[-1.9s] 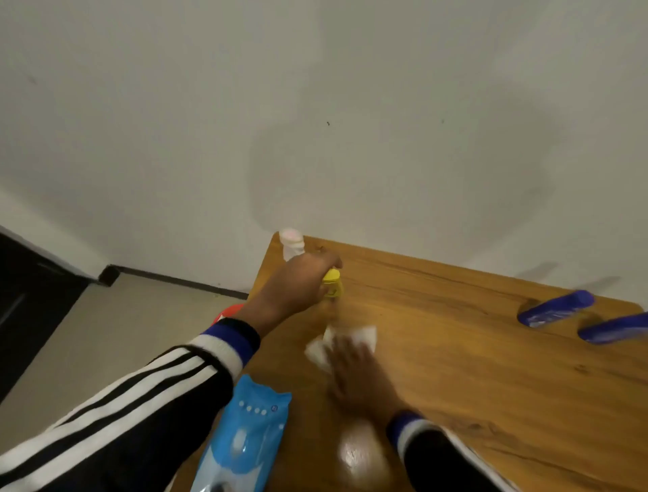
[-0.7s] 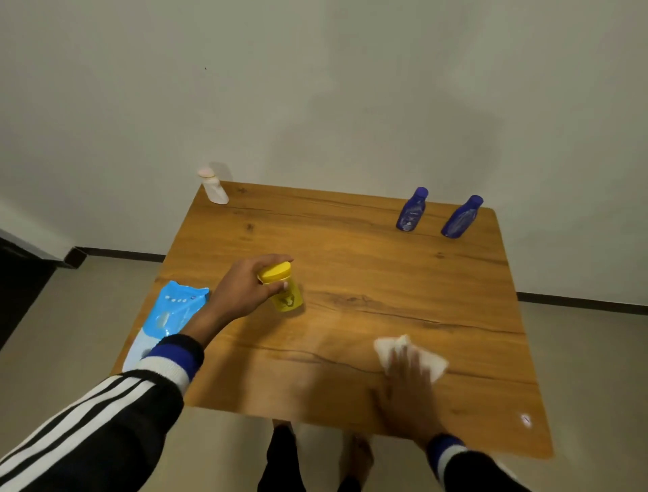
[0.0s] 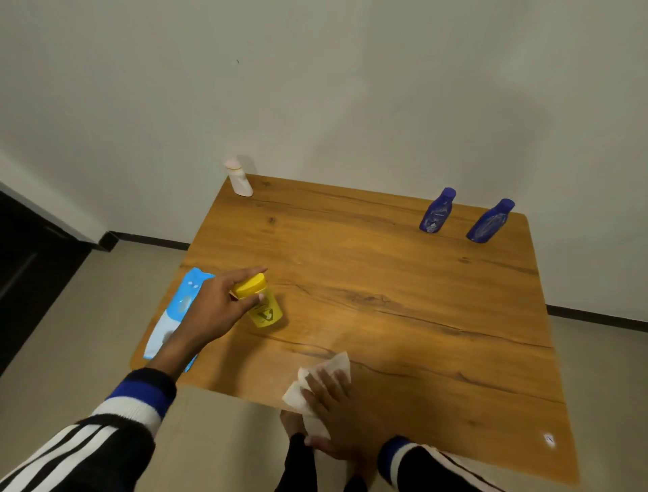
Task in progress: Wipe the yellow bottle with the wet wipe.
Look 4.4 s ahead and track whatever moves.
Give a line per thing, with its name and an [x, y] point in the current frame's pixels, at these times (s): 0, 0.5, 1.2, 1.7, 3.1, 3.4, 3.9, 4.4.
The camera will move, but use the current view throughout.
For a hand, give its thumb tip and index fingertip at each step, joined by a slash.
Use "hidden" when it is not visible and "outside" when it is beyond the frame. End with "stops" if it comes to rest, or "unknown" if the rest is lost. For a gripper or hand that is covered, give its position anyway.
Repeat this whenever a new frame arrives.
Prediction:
yellow Vaseline lotion bottle: [259, 302] [208, 283] [266, 239] [309, 222] [335, 194] [326, 183] [318, 205] [307, 135]
white wet wipe: [317, 383] [275, 365] [332, 303] [432, 264] [326, 202] [304, 223] [324, 241] [327, 156]
left hand: [263, 295]/[264, 266] [210, 279]/[214, 252] [268, 201]/[279, 197] [299, 146]/[346, 170] [324, 138]/[365, 160] [312, 137]/[354, 156] [301, 131]/[343, 150] [292, 101]/[321, 100]
right hand: [306, 438]/[305, 388] [269, 404]/[271, 363] [346, 296]/[339, 284] [462, 252]/[448, 240] [331, 227]/[314, 199] [320, 237]/[311, 203] [322, 221]/[314, 226] [308, 200]/[306, 153]

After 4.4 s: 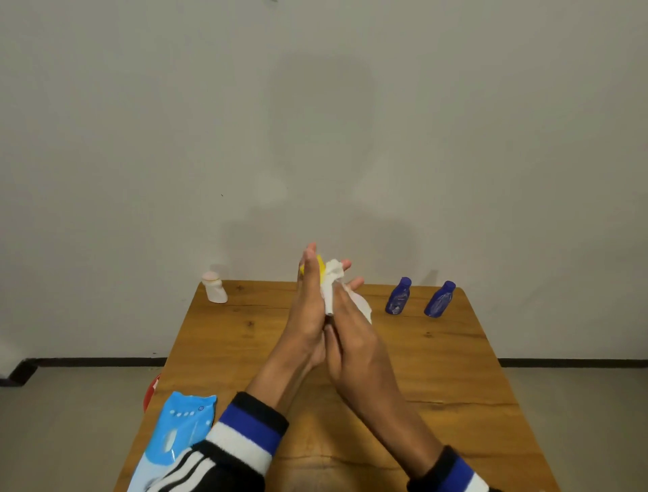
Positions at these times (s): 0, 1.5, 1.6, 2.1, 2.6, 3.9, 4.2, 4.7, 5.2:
yellow Vaseline lotion bottle: [320, 272] [308, 335] [301, 312] [298, 316] [295, 320] [283, 313] [294, 337] [294, 344] [292, 353]
white wet wipe: [339, 287] [305, 293] [304, 342] [304, 284] [351, 311] [280, 346] [331, 255] [308, 295] [314, 296]
left hand: [313, 254]/[323, 242] [301, 257]/[337, 258] [285, 259]/[320, 259] [293, 254]/[325, 255] [282, 258]/[313, 258] [230, 253]/[297, 251] [271, 264]/[329, 270] [287, 268]/[330, 254] [278, 261]/[344, 272]
right hand: [328, 322]/[323, 286] [315, 327]/[301, 297] [320, 372]/[304, 342] [297, 316]/[292, 283] [357, 313]/[351, 301] [305, 349]/[283, 333] [360, 265]/[343, 246] [326, 311]/[310, 293] [341, 302]/[322, 285]

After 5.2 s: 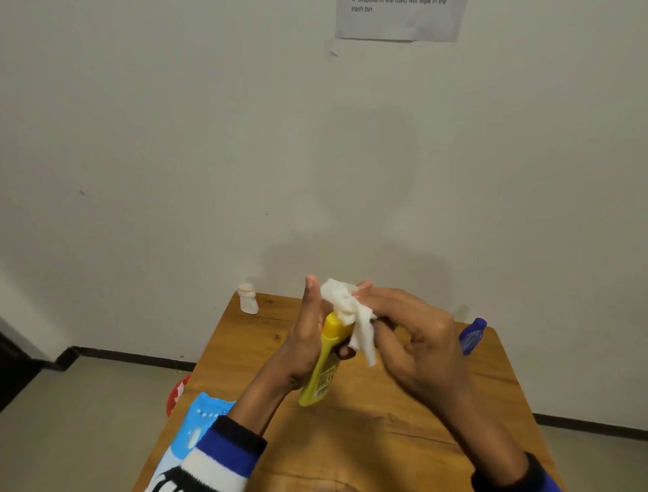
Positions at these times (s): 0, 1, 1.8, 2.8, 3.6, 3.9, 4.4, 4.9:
yellow Vaseline lotion bottle: [325, 360] [333, 372] [318, 309] [322, 313] [314, 330] [311, 310] [301, 311] [308, 305]
white wet wipe: [350, 309] [333, 297] [342, 372] [309, 298] [333, 372] [308, 313] [327, 316] [347, 320]
left hand: [322, 274]/[377, 292] [310, 257]/[372, 266] [299, 237]/[336, 244] [295, 254]/[346, 264] [286, 270]/[322, 285] [283, 258]/[318, 271] [260, 275]/[299, 277] [260, 279]/[296, 274]
right hand: [374, 318]/[358, 300] [340, 331]/[333, 283] [341, 350]/[340, 340] [333, 323]/[311, 297] [350, 364]/[336, 368] [317, 346]/[310, 324] [347, 331]/[340, 307] [346, 336]/[342, 325]

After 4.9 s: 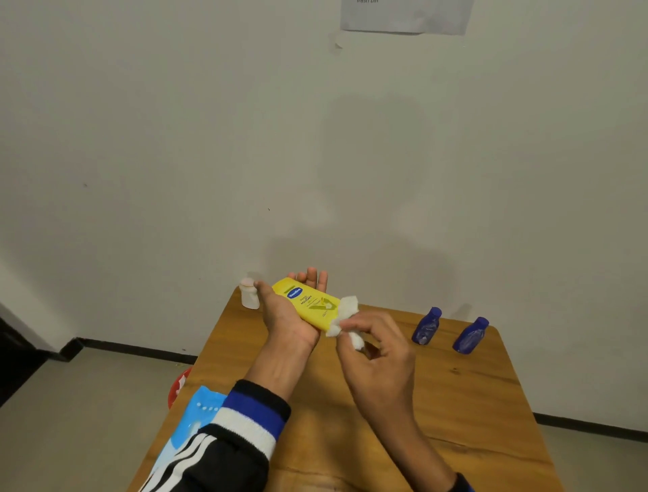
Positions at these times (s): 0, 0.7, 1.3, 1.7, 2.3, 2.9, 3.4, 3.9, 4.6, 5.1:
yellow Vaseline lotion bottle: [308, 302] [303, 314] [316, 338] [268, 316] [234, 310] [235, 301] [229, 308] [233, 302] [231, 299] [241, 289]
white wet wipe: [346, 318] [329, 366] [334, 327] [344, 387] [311, 361] [290, 290] [272, 308] [269, 312] [274, 314] [259, 381]
left hand: [259, 275]/[296, 271] [276, 252]/[310, 262] [302, 268]/[330, 302] [238, 260]/[273, 286] [233, 277]/[229, 287] [233, 285]/[226, 285] [222, 291]/[215, 295] [225, 287]/[218, 290] [223, 288]/[217, 288] [239, 282]/[232, 278]
right hand: [345, 334]/[341, 323] [330, 346]/[323, 351] [327, 344]/[316, 336] [349, 388]/[344, 384] [313, 362]/[313, 365] [290, 300]/[292, 296] [255, 332]/[272, 313] [254, 337]/[269, 318] [259, 338]/[276, 319] [269, 399]/[260, 392]

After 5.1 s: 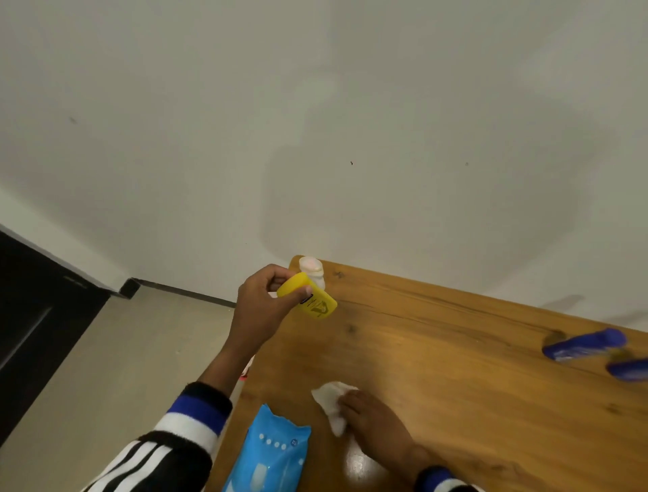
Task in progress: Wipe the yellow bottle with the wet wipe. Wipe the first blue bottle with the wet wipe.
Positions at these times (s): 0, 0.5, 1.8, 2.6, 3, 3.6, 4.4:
yellow Vaseline lotion bottle: [311, 297] [359, 292] [360, 292] [355, 291] stops
white wet wipe: [333, 403] [399, 423] [405, 407] outside outside outside outside
blue Nivea lotion bottle: [583, 345] [583, 345] [583, 345] [583, 345] [587, 347] [580, 362] [563, 456]
left hand: [308, 289]/[296, 280] [364, 286]/[367, 274] [355, 289]/[372, 260] [556, 387]/[568, 356] [633, 375]/[633, 320] [623, 362]/[623, 340] outside
right hand: [349, 432]/[336, 419] [410, 434]/[401, 429] [418, 423]/[409, 413] outside outside outside outside

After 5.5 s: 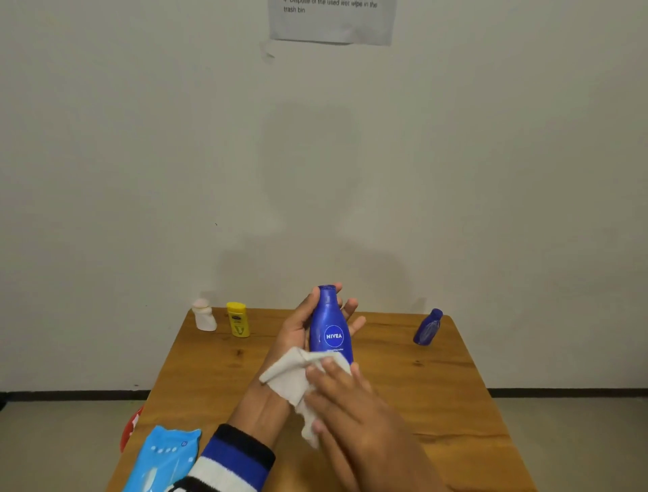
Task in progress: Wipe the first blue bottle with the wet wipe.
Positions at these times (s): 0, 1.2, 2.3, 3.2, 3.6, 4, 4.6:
white wet wipe: [299, 380] [308, 335] [271, 433] [354, 316] [304, 403] [316, 406] [329, 348]
blue Nivea lotion bottle: [331, 338] [334, 287] [307, 334] [314, 329] [303, 311] [316, 326] [347, 353]
left hand: [327, 287]/[349, 290] [332, 283]/[354, 289] [287, 267]/[307, 271] [293, 264]/[320, 265] [275, 251]/[299, 255] [318, 259]/[330, 280] [355, 293]/[379, 294]
right hand: [311, 419]/[303, 391] [317, 345]/[318, 282] [307, 437]/[292, 435] [365, 312]/[356, 299] [325, 406]/[313, 398] [328, 394]/[330, 384] [341, 334]/[334, 319]

